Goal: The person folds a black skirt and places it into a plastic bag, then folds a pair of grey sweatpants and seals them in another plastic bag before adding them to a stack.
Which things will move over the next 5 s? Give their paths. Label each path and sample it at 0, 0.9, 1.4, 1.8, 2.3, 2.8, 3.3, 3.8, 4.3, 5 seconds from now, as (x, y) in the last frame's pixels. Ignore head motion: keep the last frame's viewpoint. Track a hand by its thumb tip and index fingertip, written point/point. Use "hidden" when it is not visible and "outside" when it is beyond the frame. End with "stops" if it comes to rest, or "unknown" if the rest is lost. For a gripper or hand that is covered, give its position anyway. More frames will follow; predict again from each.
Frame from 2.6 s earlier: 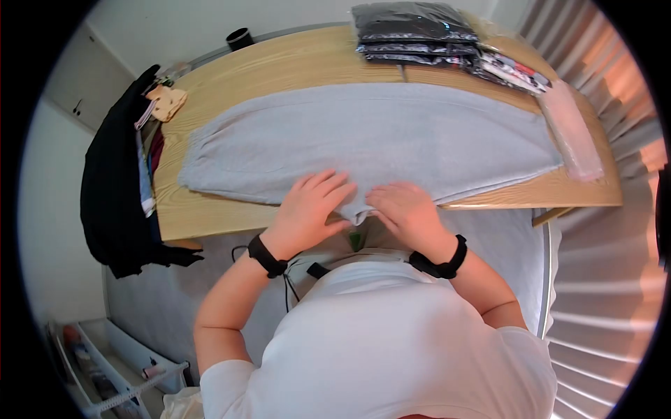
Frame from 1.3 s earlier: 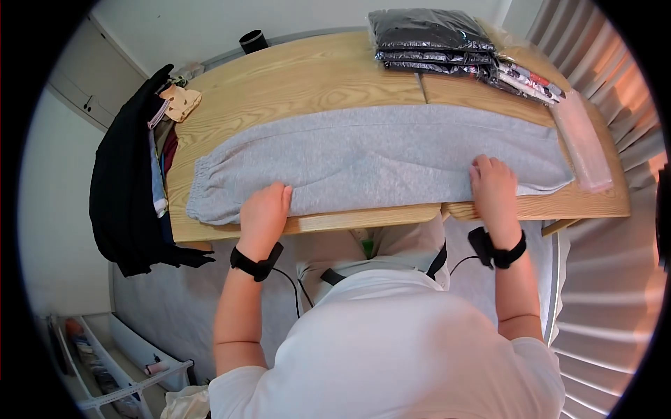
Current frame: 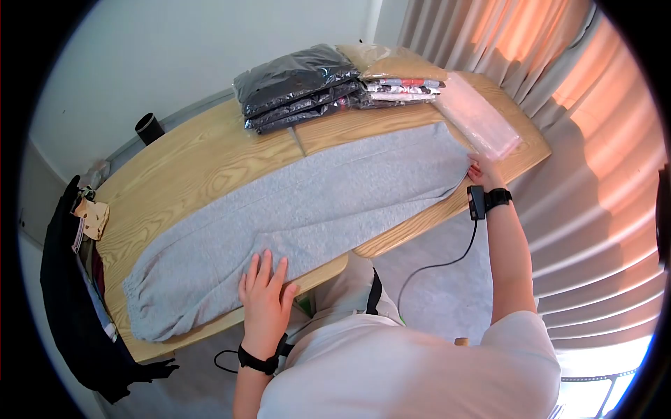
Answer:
grey sweatpants: (304, 215) (287, 219) (286, 220) (285, 218) (287, 218) (296, 210) (293, 214) (273, 226) (248, 242) (237, 249)
left hand: (290, 285)/(283, 259) (291, 284)/(284, 259) (289, 285)/(284, 258) (289, 285)/(283, 259) (289, 286)/(283, 260) (319, 277)/(307, 244) (319, 276)/(309, 245) (318, 276)/(308, 246) (319, 278)/(309, 260) (312, 278)/(290, 242)
right hand: (466, 150)/(468, 152) (394, 201)/(383, 181) (387, 178)/(378, 151) (387, 182)/(376, 149) (410, 168)/(415, 146) (447, 163)/(445, 163) (412, 175)/(409, 171) (377, 210)/(371, 183) (361, 229)/(330, 212) (329, 247)/(319, 219)

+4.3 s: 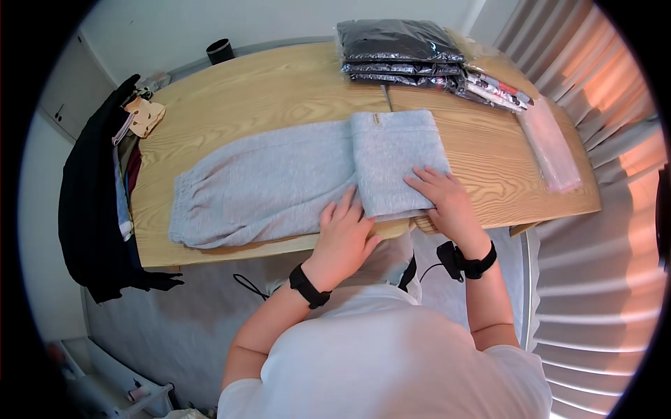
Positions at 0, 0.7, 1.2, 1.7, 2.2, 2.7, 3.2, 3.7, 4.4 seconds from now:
grey sweatpants: (320, 176) (307, 179) (307, 179) (307, 179) (311, 177) (250, 185) (253, 188) (308, 182) (351, 173)
left hand: (377, 235)/(374, 215) (374, 232)/(367, 189) (369, 231)/(368, 193) (365, 233)/(367, 192) (368, 235)/(368, 191) (318, 252)/(315, 227) (305, 258)/(298, 219) (310, 255)/(306, 213) (312, 254)/(310, 213)
right hand: (432, 203)/(411, 175) (399, 209)/(400, 178) (400, 209)/(412, 176) (443, 172)/(456, 159) (415, 186)/(412, 168) (283, 224)/(270, 190) (299, 198)/(302, 177) (401, 224)/(395, 213) (495, 144)/(492, 128)

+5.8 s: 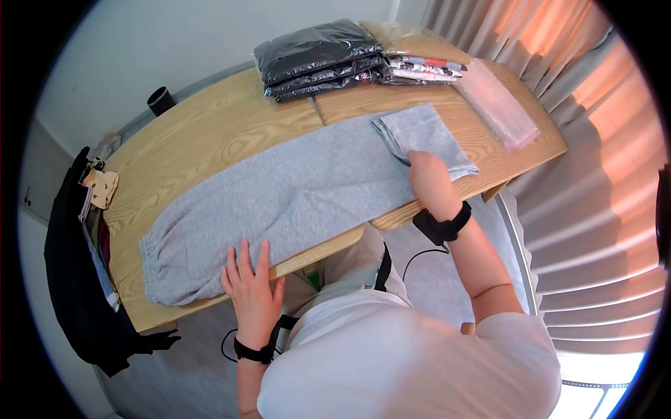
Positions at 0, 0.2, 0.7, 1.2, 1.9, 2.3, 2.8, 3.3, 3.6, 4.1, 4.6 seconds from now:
grey sweatpants: (309, 197) (311, 196) (308, 198) (302, 194) (302, 194) (303, 195) (338, 176) (330, 179) (331, 179) (292, 185) (282, 195)
right hand: (412, 165)/(411, 155) (417, 152)/(415, 148) (391, 168)/(384, 159) (409, 163)/(407, 144) (419, 127)/(415, 103) (446, 161)/(457, 154) (484, 156)/(478, 151) (450, 155)/(442, 153) (443, 150)/(438, 147) (378, 186)/(359, 156) (371, 208)/(341, 183)

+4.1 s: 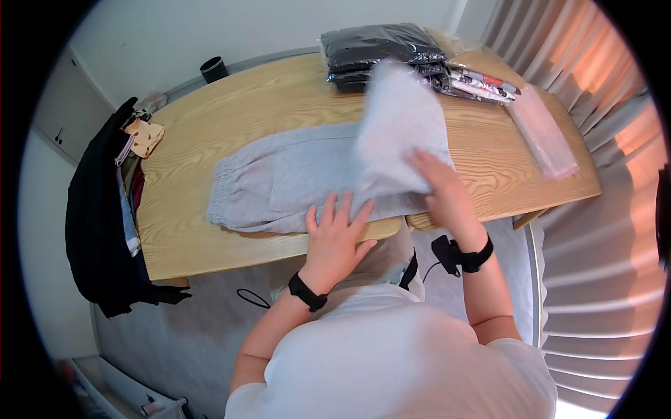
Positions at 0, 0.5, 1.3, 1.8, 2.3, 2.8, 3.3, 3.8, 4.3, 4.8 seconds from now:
grey sweatpants: (346, 168) (333, 176) (334, 176) (333, 176) (342, 167) (405, 167) (393, 166) (395, 168) (388, 168) (389, 164)
left hand: (371, 240)/(368, 204) (356, 234)/(345, 200) (346, 233)/(343, 202) (208, 223)/(213, 212) (223, 142)/(235, 134) (411, 150)/(403, 129) (424, 199)/(406, 156) (432, 207)/(426, 167) (371, 212)/(375, 186) (367, 195)/(363, 172)
right hand: (425, 186)/(413, 154) (414, 206)/(391, 176) (396, 177)/(385, 141) (373, 217)/(359, 195) (374, 218)/(362, 196) (376, 217)/(375, 195) (375, 219)/(373, 184) (413, 249)/(404, 227) (437, 185)/(433, 163) (438, 167)/(430, 150)

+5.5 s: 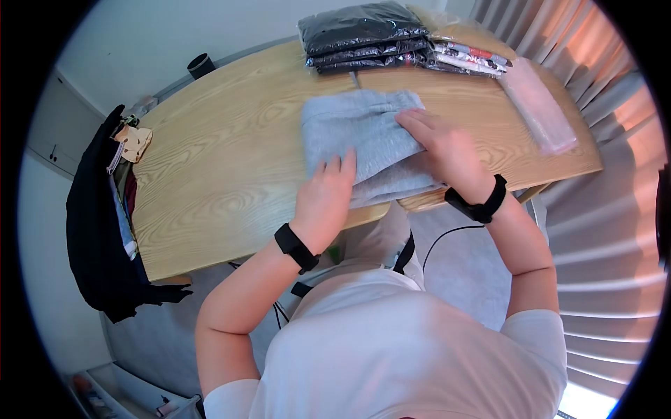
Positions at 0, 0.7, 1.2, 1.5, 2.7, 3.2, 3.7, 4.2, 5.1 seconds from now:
grey sweatpants: (369, 145) (370, 149) (371, 148) (360, 134) (362, 135) (362, 135) (362, 135) (362, 135) (350, 123)
clear plastic bag: hidden hidden hidden hidden (539, 98) (483, 83) (331, 160) (243, 163) (216, 178)
left hand: (336, 184)/(350, 149) (328, 195)/(361, 162) (321, 209)/(337, 170) (345, 205)/(355, 169) (347, 204)/(344, 171) (341, 211)/(330, 170) (251, 193)/(247, 172) (187, 205)/(173, 180) (240, 258)/(229, 228)
right hand: (422, 147)/(402, 119) (437, 161)/(402, 140) (426, 173)/(409, 145) (413, 155)/(402, 130) (556, 104)/(555, 107) (479, 70)/(475, 71) (302, 229)/(293, 216) (422, 160)/(411, 168) (376, 111)/(374, 110)

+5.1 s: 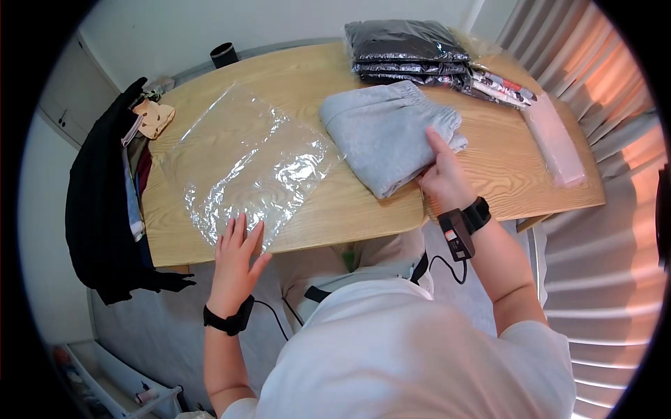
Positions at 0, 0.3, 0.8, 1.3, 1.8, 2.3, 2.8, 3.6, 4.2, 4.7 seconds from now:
grey sweatpants: (390, 134) (396, 135) (447, 180) (423, 177) (358, 214) (342, 189) (344, 168) (330, 182) (329, 172) (297, 172)
clear plastic bag: (252, 168) (250, 164) (270, 150) (270, 147) (267, 145) (243, 140) (231, 156) (233, 148) (231, 151) (235, 161)
left hand: (266, 254)/(259, 222) (265, 253)/(259, 220) (309, 221)/(301, 190) (299, 222)/(286, 194) (269, 218)/(267, 177) (267, 222)/(264, 182) (278, 223)/(273, 177) (287, 128)/(286, 129) (308, 164)/(296, 168) (350, 246)/(326, 214)
right hand: (424, 127)/(418, 126) (436, 128)/(424, 122) (489, 188)/(475, 172) (469, 188)/(450, 166) (403, 198)/(385, 195) (383, 163)/(363, 166) (377, 162)/(357, 160) (364, 181)/(357, 163) (360, 169)/(349, 157) (331, 170)/(320, 160)

